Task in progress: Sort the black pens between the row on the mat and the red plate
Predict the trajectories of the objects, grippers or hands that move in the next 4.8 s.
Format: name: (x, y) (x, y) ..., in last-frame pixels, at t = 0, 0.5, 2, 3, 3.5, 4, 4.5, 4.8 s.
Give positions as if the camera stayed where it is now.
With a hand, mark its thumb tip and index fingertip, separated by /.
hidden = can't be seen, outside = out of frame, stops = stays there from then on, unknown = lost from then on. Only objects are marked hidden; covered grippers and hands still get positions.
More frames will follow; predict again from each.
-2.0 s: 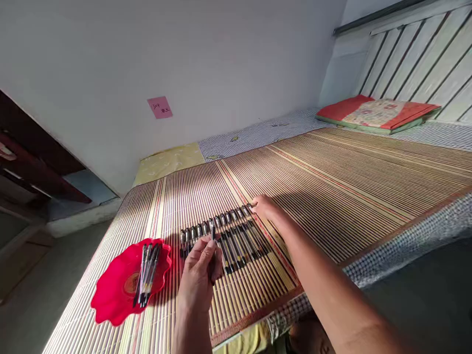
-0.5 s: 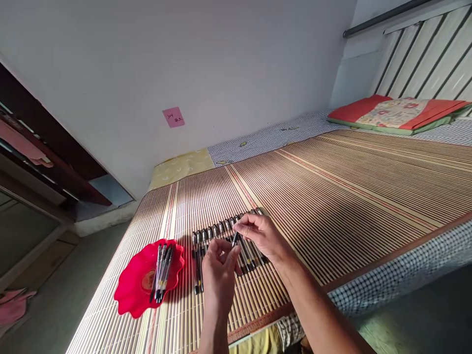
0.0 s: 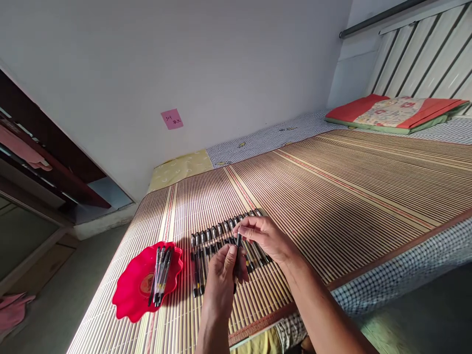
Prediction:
black gel pen: (237, 259) (240, 264) (237, 265) (273, 242) stops
left hand: (237, 242)/(242, 257) (243, 246)/(249, 261) (237, 242)/(243, 265) (229, 245)/(233, 245) stops
right hand: (234, 228)/(233, 234) (240, 227)/(237, 231) (223, 234)/(228, 237) (263, 221)/(267, 229) (275, 230)/(276, 232) (275, 231)/(274, 235) stops

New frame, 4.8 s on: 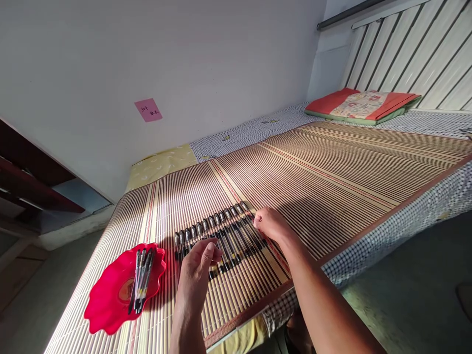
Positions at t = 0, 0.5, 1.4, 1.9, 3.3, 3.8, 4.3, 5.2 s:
left hand: (214, 242)/(218, 242) (213, 242)/(217, 241) (215, 242)/(219, 242) (216, 242)/(219, 242) (219, 242)/(222, 242) (219, 243)/(222, 252) (236, 256)/(219, 277) (152, 274)/(145, 284)
right hand: (258, 225)/(256, 229) (256, 227)/(259, 231) (262, 224)/(263, 226) (264, 227)/(263, 229) (269, 226)/(264, 232) (268, 205)/(262, 210) (288, 179)/(287, 196) (284, 188)/(285, 196)

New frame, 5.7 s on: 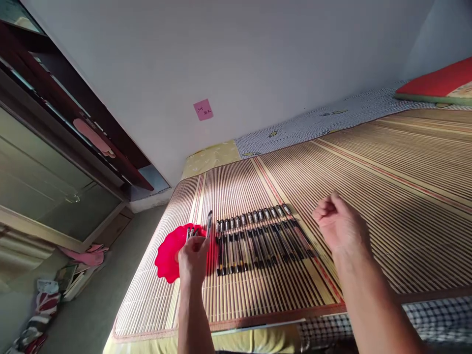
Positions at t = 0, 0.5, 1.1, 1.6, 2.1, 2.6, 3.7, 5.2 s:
black gel pen: (208, 234) (264, 239) (250, 246) (241, 245) (239, 244) (240, 243) (242, 244) (249, 239)
clear and black pen cap: (210, 218) (267, 219) (319, 189) (294, 204) (294, 206) (291, 205) (292, 205) (296, 205)
left hand: (211, 237)/(206, 244) (267, 238)/(266, 247) (258, 235)/(255, 244) (244, 230)/(241, 238) (243, 230)/(240, 237) (244, 229)/(241, 236) (246, 231)/(244, 236) (253, 236)/(249, 239)
right hand: (324, 189)/(326, 200) (263, 218)/(266, 221) (313, 183)/(313, 190) (292, 203)/(292, 204) (304, 217)/(288, 202) (297, 215)/(285, 201) (297, 215)/(283, 203) (245, 219)/(248, 224)

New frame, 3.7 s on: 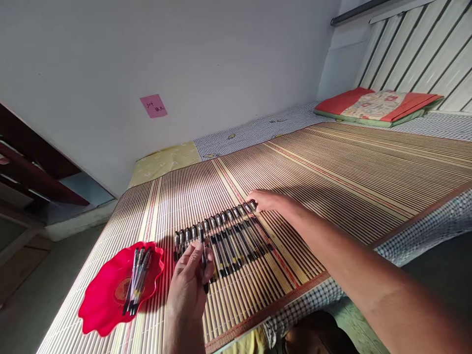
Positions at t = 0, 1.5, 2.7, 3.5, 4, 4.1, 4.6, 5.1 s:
black gel pen: (204, 258) (211, 251) (219, 272) (217, 260) (216, 264) (216, 260) (245, 240) (273, 233)
left hand: (206, 242)/(205, 248) (215, 247)/(212, 249) (223, 247)/(231, 262) (219, 244)/(220, 248) (220, 245)/(222, 253) (216, 245)/(220, 245) (229, 248)/(232, 239) (224, 247)/(228, 244)
right hand: (258, 213)/(245, 204) (204, 229)/(209, 233) (218, 231)/(215, 234) (207, 225)/(212, 229) (197, 238)/(205, 238) (195, 240)/(202, 239) (230, 220)/(231, 218) (260, 213)/(260, 214)

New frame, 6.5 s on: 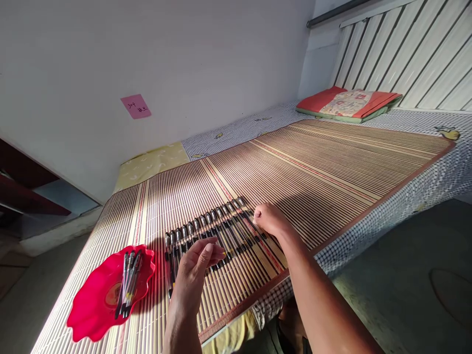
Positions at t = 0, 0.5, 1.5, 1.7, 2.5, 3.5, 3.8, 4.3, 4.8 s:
right hand: (256, 221)/(256, 223) (261, 222)/(260, 223) (257, 220)/(259, 223) (256, 222)/(260, 222) (256, 223)/(259, 226) (269, 223)/(267, 229) (266, 223)/(266, 228) (260, 224)/(262, 228) (259, 226)/(261, 228)

